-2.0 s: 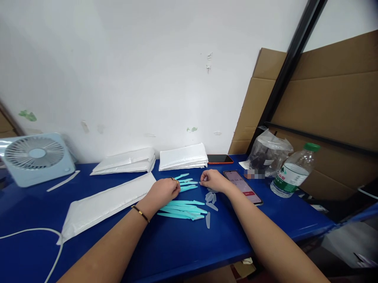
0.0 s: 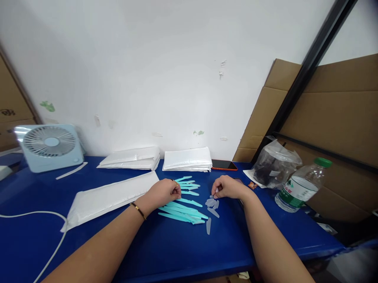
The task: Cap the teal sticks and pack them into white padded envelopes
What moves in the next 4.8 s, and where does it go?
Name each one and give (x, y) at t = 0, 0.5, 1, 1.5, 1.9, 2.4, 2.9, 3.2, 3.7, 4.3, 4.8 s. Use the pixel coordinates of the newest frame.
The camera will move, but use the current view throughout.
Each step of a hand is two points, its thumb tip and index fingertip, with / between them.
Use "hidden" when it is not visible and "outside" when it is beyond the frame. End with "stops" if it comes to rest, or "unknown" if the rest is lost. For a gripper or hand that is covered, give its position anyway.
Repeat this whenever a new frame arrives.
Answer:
left hand: (179, 197)/(178, 198) (180, 197)/(177, 197) (186, 198)/(184, 195) (184, 204)/(183, 206) (180, 190)/(178, 193) (179, 189)/(179, 191) (178, 198)/(177, 199) (179, 200)/(178, 199) (177, 199)/(177, 199) (183, 205)/(182, 201) (180, 202)/(178, 201)
right hand: (215, 197)/(213, 195) (203, 198)/(203, 196) (211, 179)/(209, 177) (209, 180)/(209, 181) (208, 192)/(206, 191) (198, 188)/(196, 188) (208, 197)/(205, 197) (201, 198)/(199, 197) (202, 200)/(200, 199) (213, 204)/(210, 201) (207, 199)/(208, 197)

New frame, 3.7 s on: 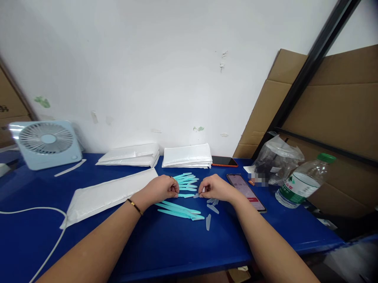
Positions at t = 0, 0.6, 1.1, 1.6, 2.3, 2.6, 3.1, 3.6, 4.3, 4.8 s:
left hand: (177, 196)/(177, 195) (183, 202)/(181, 197) (180, 199)/(178, 197) (180, 191)/(179, 194) (183, 188)/(184, 190) (184, 190)/(184, 185) (183, 199)/(183, 198) (183, 197)/(184, 198) (182, 202)/(180, 202) (183, 203)/(180, 202)
right hand: (202, 196)/(200, 195) (213, 200)/(210, 197) (207, 195)/(208, 193) (203, 194)/(203, 192) (195, 189)/(195, 189) (204, 194)/(204, 191) (203, 199)/(202, 200) (201, 201)/(201, 199) (210, 202)/(206, 199) (213, 195)/(212, 195)

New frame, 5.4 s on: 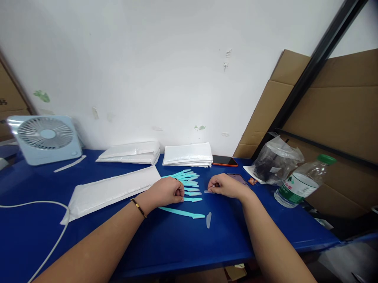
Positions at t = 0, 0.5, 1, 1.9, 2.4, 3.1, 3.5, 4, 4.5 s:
clear plastic cap: (209, 220) (209, 220) (209, 220) (209, 220) (205, 194) (204, 196) (203, 198) hidden hidden
clear plastic cap: (208, 192) (204, 197) (202, 201) hidden hidden hidden hidden hidden hidden
left hand: (183, 200)/(181, 200) (183, 201)/(181, 200) (183, 201)/(181, 199) (184, 195)/(184, 190) (181, 203)/(179, 201) (179, 196)/(178, 198) (182, 201)/(181, 201) (187, 203)/(185, 185) (186, 195)/(189, 185)
right hand: (211, 190)/(210, 192) (209, 199)/(208, 197) (208, 203)/(208, 201) (201, 199)/(201, 194) (205, 199)/(204, 196) (214, 201)/(210, 196) (210, 202)/(209, 200) (201, 203)/(197, 187) (200, 200)/(192, 178)

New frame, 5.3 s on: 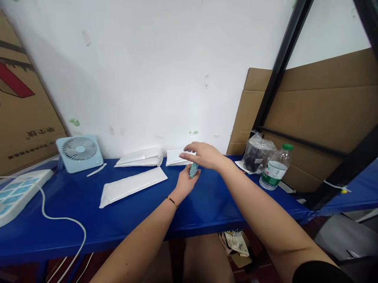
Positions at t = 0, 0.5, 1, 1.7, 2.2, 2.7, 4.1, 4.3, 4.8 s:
white padded envelope: (133, 185) (133, 185) (133, 185) (129, 185) (155, 159) (172, 185) (163, 169) (168, 162) (176, 217)
bunch of teal sticks: (193, 170) (191, 176) (195, 181) (212, 182) (202, 185) (209, 183) hidden hidden hidden
left hand: (198, 172)/(197, 173) (200, 177)/(198, 180) (201, 187)/(203, 183) (148, 184)/(150, 176) (146, 158)/(144, 152) (177, 205)/(184, 168) (163, 166)/(171, 157) (167, 164)/(171, 150) (161, 244)/(177, 237)
right hand: (183, 160)/(186, 156) (185, 160)/(184, 155) (186, 179)/(187, 180) (203, 177)/(204, 179) (193, 177)/(194, 176) (199, 184)/(203, 183) (170, 156)/(165, 148) (171, 156)/(174, 150) (192, 258)/(191, 245)

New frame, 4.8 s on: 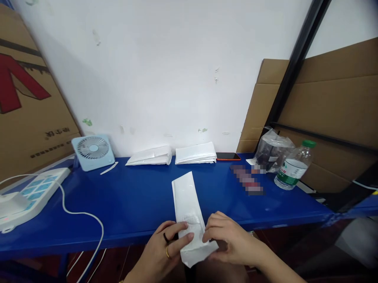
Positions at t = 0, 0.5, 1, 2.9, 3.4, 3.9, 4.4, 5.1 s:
white padded envelope: (190, 216) (192, 201) (193, 201) (152, 151) stops
white padded envelope: (195, 150) (195, 150) (195, 150) (195, 150) (185, 179) (190, 185) (183, 177) (185, 156)
left hand: (176, 243)/(193, 236) (189, 232)/(203, 221) (201, 241)/(202, 228) (152, 193)/(148, 185) (170, 169)/(187, 167) (175, 167)/(184, 166) (171, 162)/(175, 162) (194, 152)/(190, 146)
right hand: (209, 259)/(208, 245) (214, 225)/(211, 218) (216, 226)/(208, 220) (210, 142)/(213, 142) (197, 193)/(191, 197) (214, 216)/(207, 220) (207, 206)/(202, 206) (205, 178)/(201, 178)

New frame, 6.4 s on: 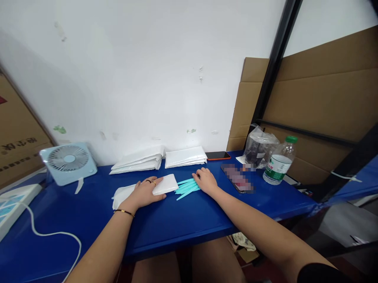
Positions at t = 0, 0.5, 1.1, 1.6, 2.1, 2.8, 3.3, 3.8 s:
white padded envelope: (145, 190) (149, 188) (149, 148) (112, 159) (113, 188) stops
left hand: (165, 195)/(163, 177) (154, 193)/(153, 172) (154, 146)/(148, 139) (122, 152)/(108, 141) (163, 187)/(162, 186) (178, 169)/(178, 171) (184, 182)/(181, 183) (185, 181)/(181, 181)
right hand: (194, 173)/(197, 178) (194, 173)/(197, 176) (199, 167)/(198, 170) (199, 168)/(197, 171) (196, 176)/(194, 176) (194, 170)/(194, 172) (198, 181)/(198, 181) (198, 181)/(199, 179)

